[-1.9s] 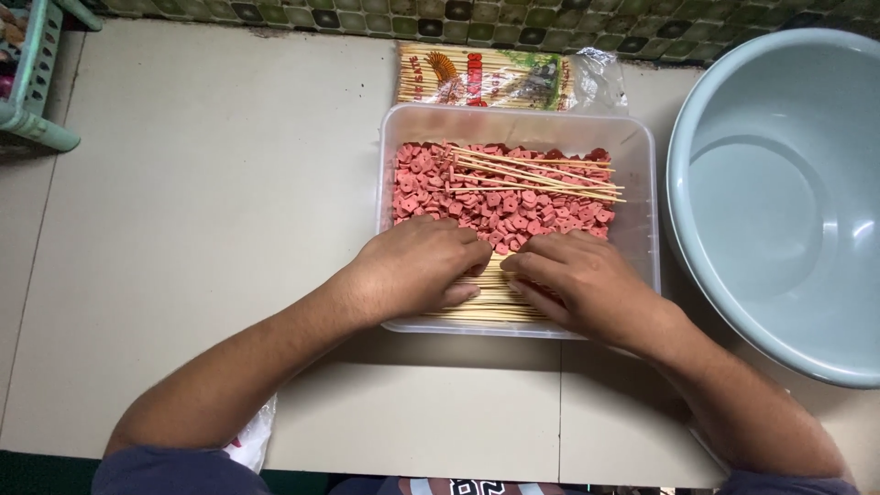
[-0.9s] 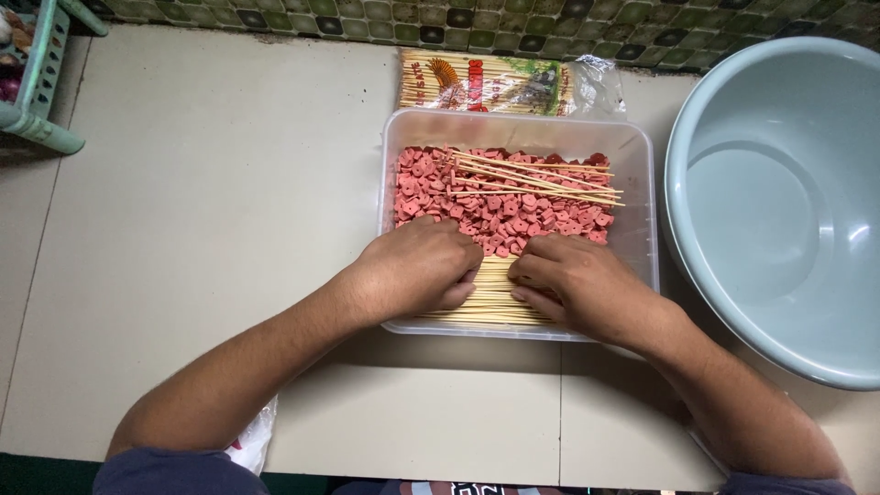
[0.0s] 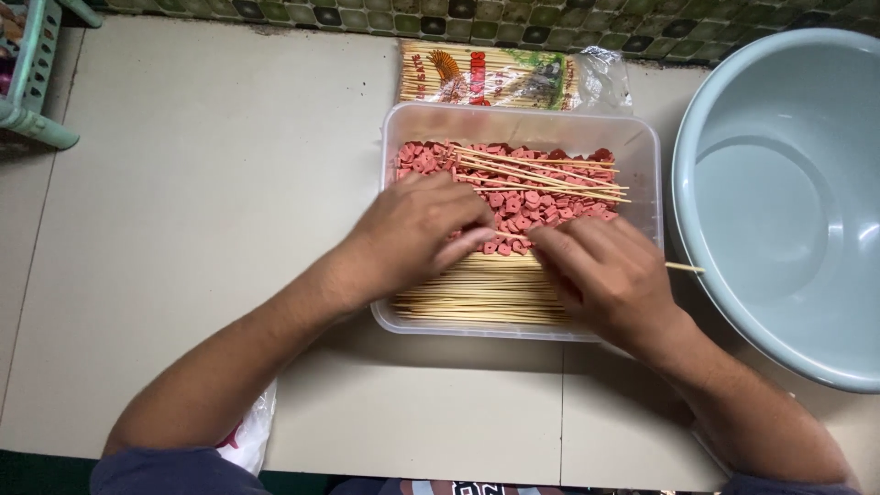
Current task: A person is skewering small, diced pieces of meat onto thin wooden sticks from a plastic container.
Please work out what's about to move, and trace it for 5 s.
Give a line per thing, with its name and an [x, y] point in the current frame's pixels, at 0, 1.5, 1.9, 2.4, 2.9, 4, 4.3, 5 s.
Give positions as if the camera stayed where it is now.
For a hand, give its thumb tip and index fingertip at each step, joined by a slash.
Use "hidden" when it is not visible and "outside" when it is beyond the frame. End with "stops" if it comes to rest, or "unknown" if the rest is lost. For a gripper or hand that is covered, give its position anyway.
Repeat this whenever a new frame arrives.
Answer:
thin wooden skewer: [584, 249] [614, 257] [618, 256] [614, 256] [614, 258] [610, 257] [610, 255] [557, 184]
small pink meat piece: hidden hidden [474, 227] [495, 239] [503, 245] [503, 248] [502, 248] [465, 180]
left hand: [489, 238]/[483, 226] [443, 226]/[459, 214] [466, 242]/[475, 208] [481, 252]/[494, 231] [487, 254]/[497, 233] [486, 253]/[485, 245] [487, 257]/[486, 246] [446, 185]/[449, 181]
right hand: [546, 248]/[537, 237] [544, 247]/[533, 240] [548, 244]/[533, 236] [548, 247]/[534, 239] [544, 247]/[533, 245] [540, 248]/[530, 246] [539, 250]/[527, 247] [618, 187]/[605, 182]

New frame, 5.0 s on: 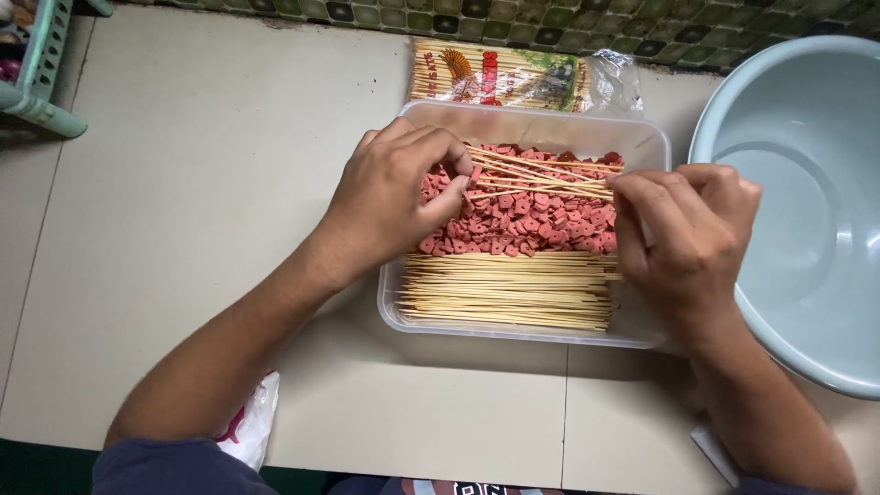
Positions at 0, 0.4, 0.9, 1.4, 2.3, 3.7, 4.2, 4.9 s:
thin wooden skewer: [564, 183] [546, 186] [544, 187] [543, 188] hidden hidden hidden hidden
left hand: [454, 182]/[457, 178] [453, 175]/[453, 167] [450, 174]/[451, 166] [447, 173]/[455, 160] [457, 194]/[460, 197] [444, 188]/[456, 183] [482, 273]/[486, 257] [474, 290]/[473, 272]
right hand: [624, 187]/[612, 182] [591, 200]/[583, 175] [583, 212]/[572, 178] [581, 217]/[566, 183] [574, 223]/[568, 211] [578, 207]/[581, 183] [548, 258]/[539, 258] [534, 290]/[530, 278]

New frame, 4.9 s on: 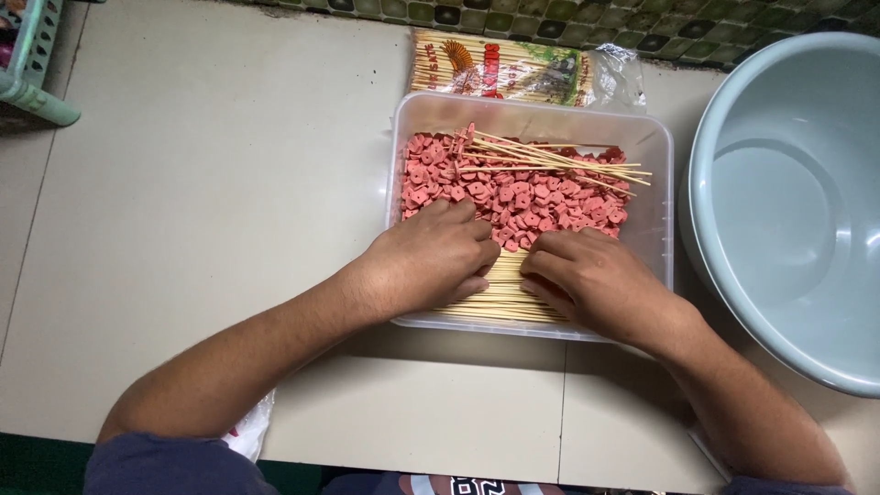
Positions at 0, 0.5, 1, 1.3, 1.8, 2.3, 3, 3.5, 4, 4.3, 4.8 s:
thin wooden skewer: hidden hidden [565, 223] [576, 247] [597, 244] [604, 241] [601, 241] [601, 242] [598, 245] [597, 244] [557, 193]
small pink meat piece: hidden hidden hidden hidden hidden hidden [498, 199] [502, 204] [500, 215] [501, 214] [465, 176]
left hand: [477, 285]/[475, 266] [491, 267]/[481, 254] [452, 206]/[449, 207] [503, 241]/[501, 233] [444, 216]/[454, 217] [472, 219]/[474, 209] [481, 207]/[492, 197] [482, 210]/[492, 203] [486, 218]/[490, 208] [482, 218]/[486, 209] [452, 188]/[449, 177]
right hand: [537, 284]/[533, 273] [540, 265]/[542, 260] [573, 229]/[563, 214] [557, 248]/[543, 235] [565, 240]/[554, 230] [572, 232]/[555, 217] [572, 238]/[554, 220] [572, 238]/[552, 221] [567, 241]/[548, 225] [565, 241]/[547, 224] [611, 205]/[590, 211]

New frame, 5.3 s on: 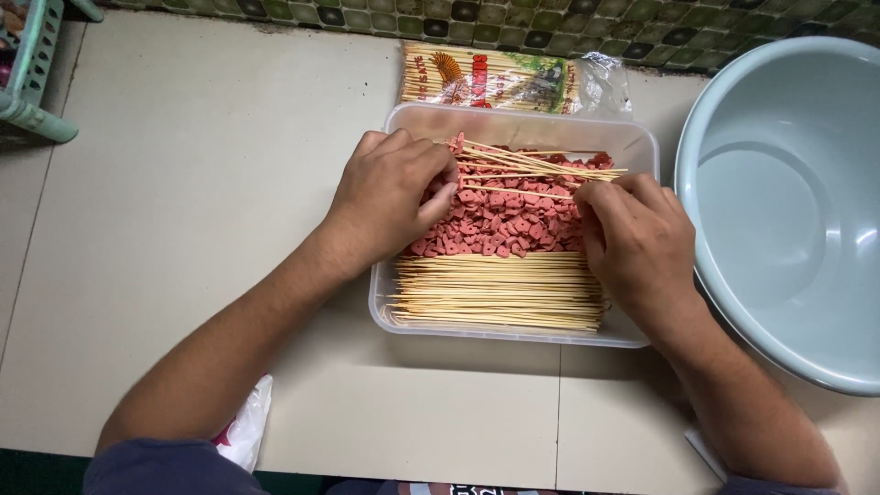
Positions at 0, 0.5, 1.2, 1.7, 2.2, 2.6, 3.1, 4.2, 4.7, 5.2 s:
thin wooden skewer: hidden hidden hidden hidden hidden hidden hidden [551, 243] [572, 253] [590, 261]
left hand: [451, 188]/[443, 181] [447, 182]/[444, 176] [441, 188]/[443, 176] [480, 266]/[487, 245] [476, 291]/[478, 269] [472, 292]/[470, 276] [471, 286]/[463, 275] [480, 240]/[473, 231] [488, 249]/[482, 235] [451, 259]/[454, 240]
right hand: [586, 208]/[580, 197] [580, 217]/[574, 202] [567, 220]/[569, 201] [553, 255]/[545, 243] [531, 290]/[523, 276] [535, 293]/[528, 280] [539, 294]/[530, 280] [557, 245]/[548, 239] [555, 256]/[547, 246] [552, 251]/[538, 248]

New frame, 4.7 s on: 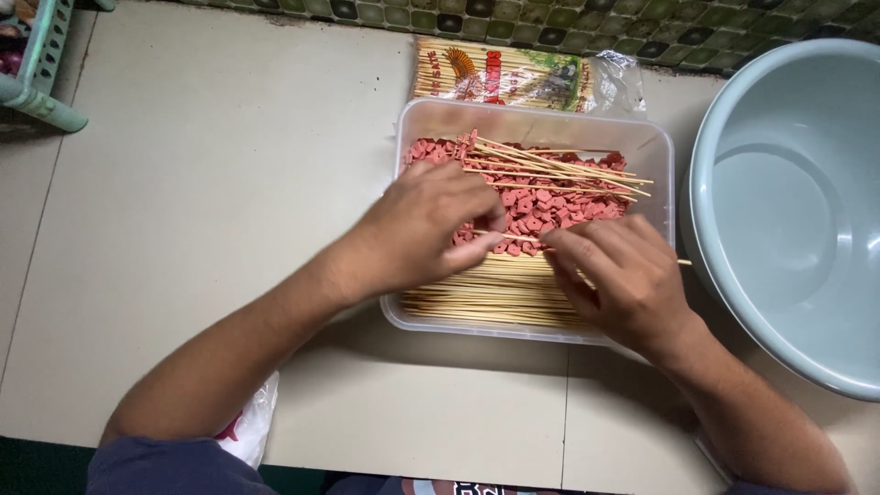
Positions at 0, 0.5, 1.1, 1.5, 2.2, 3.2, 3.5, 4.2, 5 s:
thin wooden skewer: [579, 246] [597, 254] [595, 255] [598, 246] [602, 248] [604, 246] [601, 247] [565, 196] [549, 181]
small pink meat piece: hidden hidden hidden [489, 210] [499, 209] [502, 213] [500, 214] [471, 180] [462, 174]
left hand: [493, 242]/[487, 228] [455, 252]/[458, 232] [445, 250]/[445, 238] [478, 220]/[477, 210] [484, 217]/[488, 205] [487, 223]/[494, 210] [483, 222]/[489, 209] [457, 193]/[457, 180] [449, 175]/[448, 169]
right hand: [561, 249]/[554, 239] [558, 244]/[545, 241] [555, 243]/[543, 240] [569, 234]/[557, 225] [564, 236]/[557, 225] [561, 235]/[554, 224] [560, 233]/[553, 225] [607, 199]/[593, 198] [572, 219]/[561, 191]

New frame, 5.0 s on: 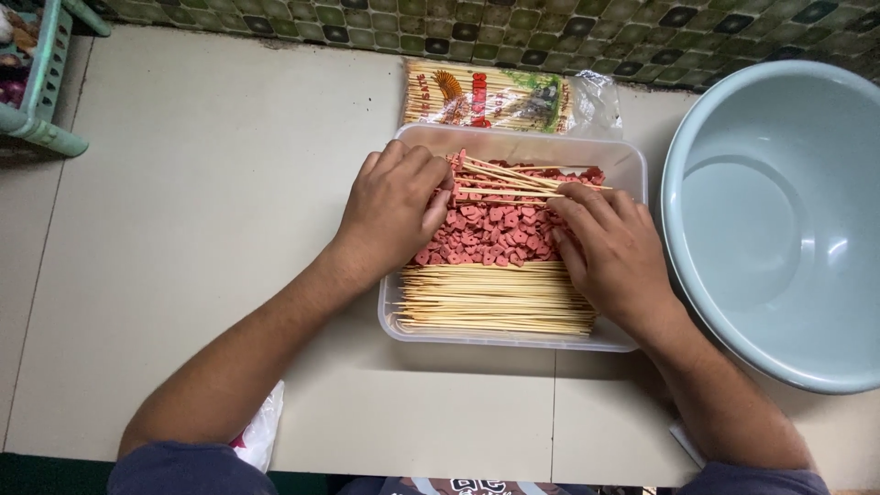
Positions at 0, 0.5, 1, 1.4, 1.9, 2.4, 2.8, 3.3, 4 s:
bunch of meat-tipped skewers: [531, 180] [538, 182] [540, 189] [533, 194] [530, 200] [527, 204] [525, 205] [520, 210] [548, 202]
left hand: [442, 191]/[441, 185] [450, 196]/[456, 177] [480, 212]/[507, 166] [486, 211]/[502, 164] [479, 216]/[508, 173] [477, 215]/[498, 180] [472, 217]/[482, 185] [476, 222]/[482, 198] [481, 211]/[485, 196]
right hand: [559, 231]/[548, 204] [558, 230]/[549, 203] [563, 218]/[532, 168] [561, 220]/[532, 175] [553, 218]/[540, 178] [554, 213]/[555, 198] [557, 209]/[553, 191] [544, 223]/[541, 204] [550, 215]/[555, 188]

